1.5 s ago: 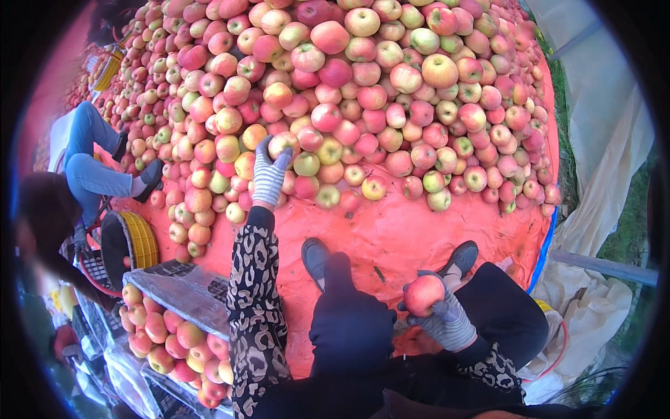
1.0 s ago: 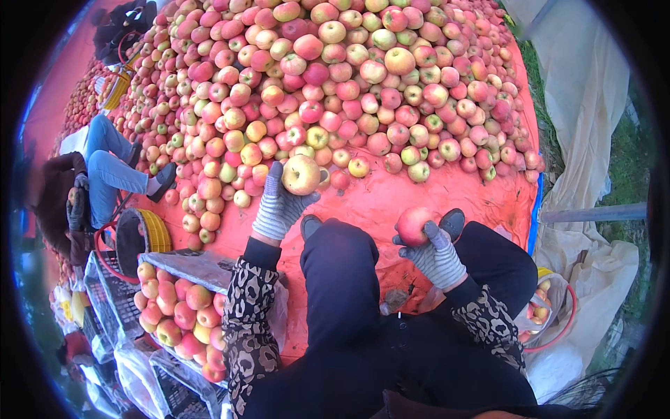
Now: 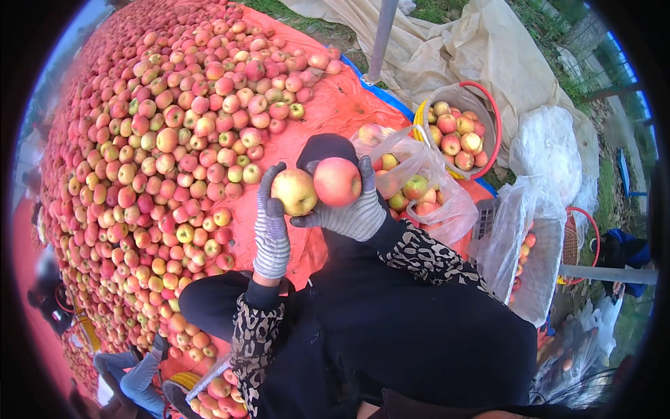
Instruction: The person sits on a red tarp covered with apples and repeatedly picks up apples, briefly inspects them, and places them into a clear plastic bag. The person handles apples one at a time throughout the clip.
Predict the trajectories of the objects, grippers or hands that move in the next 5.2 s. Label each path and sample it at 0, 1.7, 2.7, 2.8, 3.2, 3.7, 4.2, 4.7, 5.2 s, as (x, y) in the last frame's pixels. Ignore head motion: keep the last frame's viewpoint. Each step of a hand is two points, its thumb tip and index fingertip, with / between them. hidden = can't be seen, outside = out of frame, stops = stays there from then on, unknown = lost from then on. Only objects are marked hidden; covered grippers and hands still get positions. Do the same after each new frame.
pink and yellow apple: hidden hidden (200, 257) (199, 241) (219, 224) (224, 223) (212, 194) (214, 200) (212, 185)
red apple with green patch: hidden hidden (164, 266) (164, 266) (164, 266) (158, 270) (208, 223) (221, 226) (194, 221)
left hand: (274, 198)/(276, 170) (198, 285)/(201, 283) (196, 255)/(197, 256) (190, 248)/(199, 242) (230, 277)/(214, 275) (206, 275)/(212, 271) (183, 255)/(189, 242) (189, 286)/(192, 288) (171, 281)/(178, 259)
right hand: (375, 157)/(311, 167) (373, 77)/(360, 65) (230, 235)/(221, 222) (221, 219)/(217, 207) (212, 216)/(216, 215) (216, 212)/(225, 223) (213, 170)/(200, 202) (215, 173)/(203, 208) (217, 162)/(202, 192)

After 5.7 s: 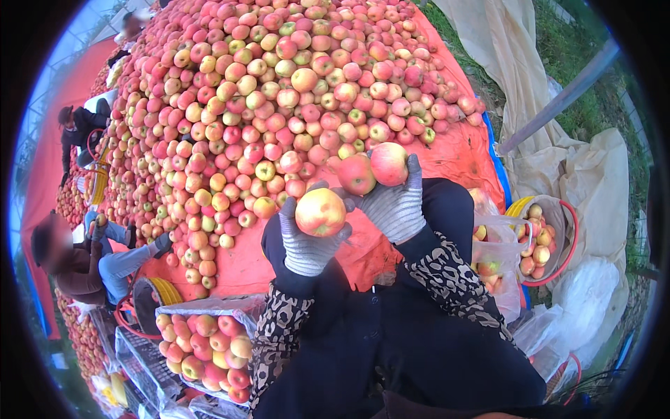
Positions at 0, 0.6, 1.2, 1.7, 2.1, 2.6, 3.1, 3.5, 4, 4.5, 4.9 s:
pink and yellow apple: (388, 164) (546, 239) hidden hidden hidden hidden hidden hidden hidden hidden hidden
red apple with green patch: (357, 174) (519, 224) hidden hidden hidden hidden hidden hidden hidden hidden hidden
red and yellow streaked apple: (320, 213) (408, 213) (476, 278) (462, 268) hidden hidden hidden hidden hidden hidden hidden
cream and red apple: hidden hidden hidden hidden hidden hidden hidden (316, 231) (365, 236) (356, 260) (356, 248)
left hand: (282, 200)/(321, 182) (391, 217)/(408, 196) (479, 276)/(475, 269) (407, 222)/(419, 204) (194, 243)/(195, 227) (331, 218)/(323, 210) (325, 246)/(310, 231) (303, 219)/(323, 221) (349, 221)/(352, 225) (338, 235)/(322, 217) (313, 209)/(332, 209)
right hand: (419, 154)/(369, 148) (565, 252)/(544, 217) (522, 365)/(521, 374) (454, 274)/(466, 255) (493, 251)/(494, 242) (425, 193)/(423, 176) (374, 256)/(372, 245) (370, 248)/(368, 235) (362, 233)/(363, 222) (353, 266)/(352, 252) (354, 249)/(351, 239)

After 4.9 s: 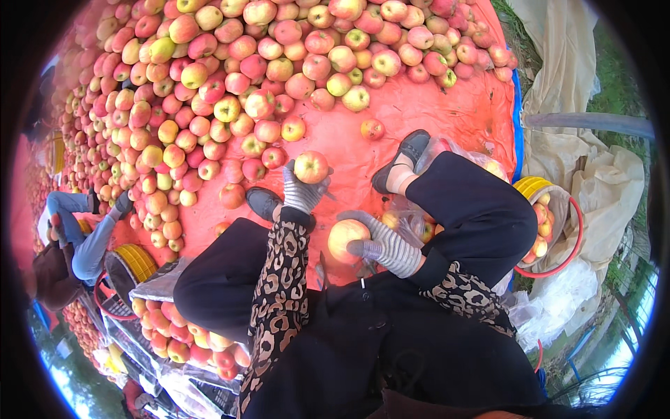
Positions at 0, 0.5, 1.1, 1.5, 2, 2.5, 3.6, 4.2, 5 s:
cream and red apple: (349, 241) (356, 236) (372, 221) (375, 241) (359, 296) (331, 266) (190, 352) (181, 341) hidden
red and green apple: (311, 168) (316, 200) (313, 268) (318, 290) (405, 335) (517, 291) hidden hidden hidden
left hand: (289, 160)/(314, 158) (288, 173)/(319, 168) (303, 234)/(309, 195) (303, 252)/(319, 211) (356, 277)/(364, 232) (310, 247)/(342, 244) (200, 347)/(176, 357) (185, 339)/(162, 346) (267, 175)/(247, 161)
right hand: (347, 250)/(341, 222) (356, 252)/(347, 214) (394, 218)/(363, 210) (388, 257)/(364, 226) (378, 292)/(386, 241) (503, 262)/(500, 237) (507, 163)/(508, 140) (414, 203)/(403, 185) (393, 218)/(385, 206)

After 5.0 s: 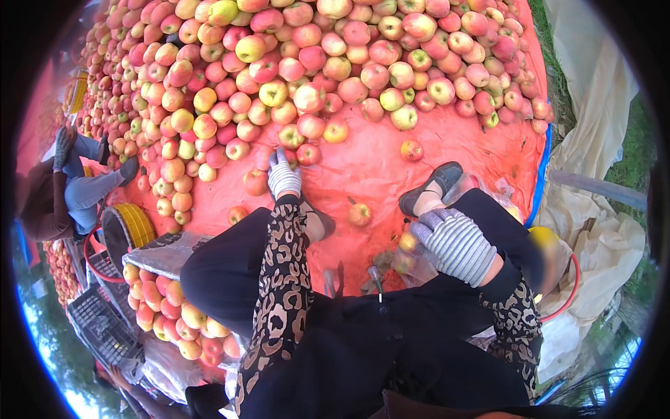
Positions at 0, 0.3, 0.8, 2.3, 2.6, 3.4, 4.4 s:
half yellow, half red apple: (287, 159) (292, 165) (328, 162) (409, 210) (446, 218) (456, 266) (474, 287)
pink and green streaked apple: (264, 159) (264, 159) (264, 159) (325, 158) (384, 234) (410, 283) (431, 289)
left hand: (296, 169)/(280, 149) (296, 164)/(280, 154) (298, 148)/(333, 147) (302, 145)/(328, 137) (397, 238)/(354, 181) (409, 284)/(409, 262) (415, 267)/(424, 244)
right hand: (427, 244)/(422, 230) (420, 250)/(418, 235) (412, 240)/(411, 214) (418, 223)/(407, 191) (473, 229)/(423, 193) (484, 271)/(436, 236) (495, 291)/(454, 256)

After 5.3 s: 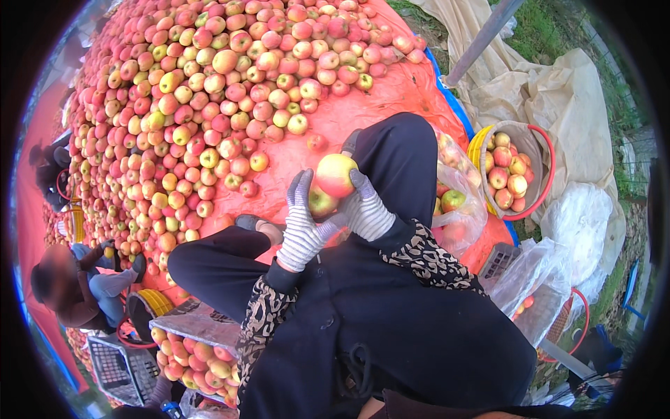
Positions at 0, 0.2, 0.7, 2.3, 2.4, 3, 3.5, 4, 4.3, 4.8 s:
half yellow, half red apple: (336, 175) (345, 173) (364, 175) (365, 174) (367, 172) (364, 174) (365, 175) (485, 175) (460, 192) (464, 192)
pink and green streaked apple: (319, 199) (318, 196) (286, 194) (327, 198) (329, 197) (326, 200) (329, 201) (438, 172) (433, 202) (436, 196)
clear plastic bag of apples: (456, 197) (456, 197) (456, 197) (456, 197) (456, 197) (456, 197) (456, 197) (456, 197) (438, 190) (416, 192)
left hand: (338, 215)/(304, 174) (337, 211)/(298, 174) (263, 186)/(296, 183) (296, 193)/(299, 183) (297, 193)/(297, 182) (345, 222)/(301, 176) (347, 224)/(308, 175) (346, 171)/(340, 137) (394, 188)/(391, 164) (406, 212)/(395, 210)
right hand: (361, 168)/(327, 167) (370, 169)/(331, 164) (393, 172)/(344, 170) (392, 170)/(340, 170) (393, 170)/(341, 168) (390, 170)/(343, 170) (392, 171)/(342, 171) (504, 189)/(469, 154) (480, 197)/(450, 179) (482, 200)/(451, 180)

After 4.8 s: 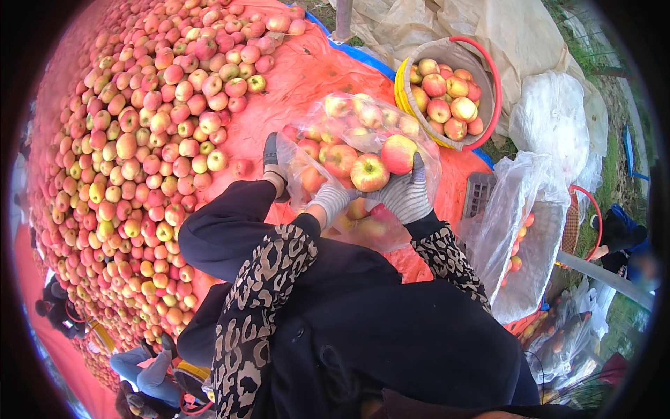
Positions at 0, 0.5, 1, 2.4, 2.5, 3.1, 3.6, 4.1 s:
half yellow, half red apple: (399, 154) (382, 167) (386, 171) hidden hidden hidden hidden hidden
clear plastic bag of apples: (354, 171) (367, 196) (381, 239) (279, 283) (282, 282) (323, 242) (266, 182) (282, 188)
left hand: (355, 194)/(345, 194) (250, 182)/(278, 181) (219, 208)/(261, 191) (283, 224)/(303, 228) (283, 217)/(304, 225) (316, 150)/(310, 128) (224, 241)/(214, 246) (219, 231)/(213, 237)
right hand: (422, 155)/(380, 146) (399, 164)/(375, 160) (377, 190)/(392, 148) (498, 148)/(491, 135) (404, 164)/(387, 146) (337, 160)/(327, 160) (291, 113)/(285, 116) (299, 116)/(305, 108)

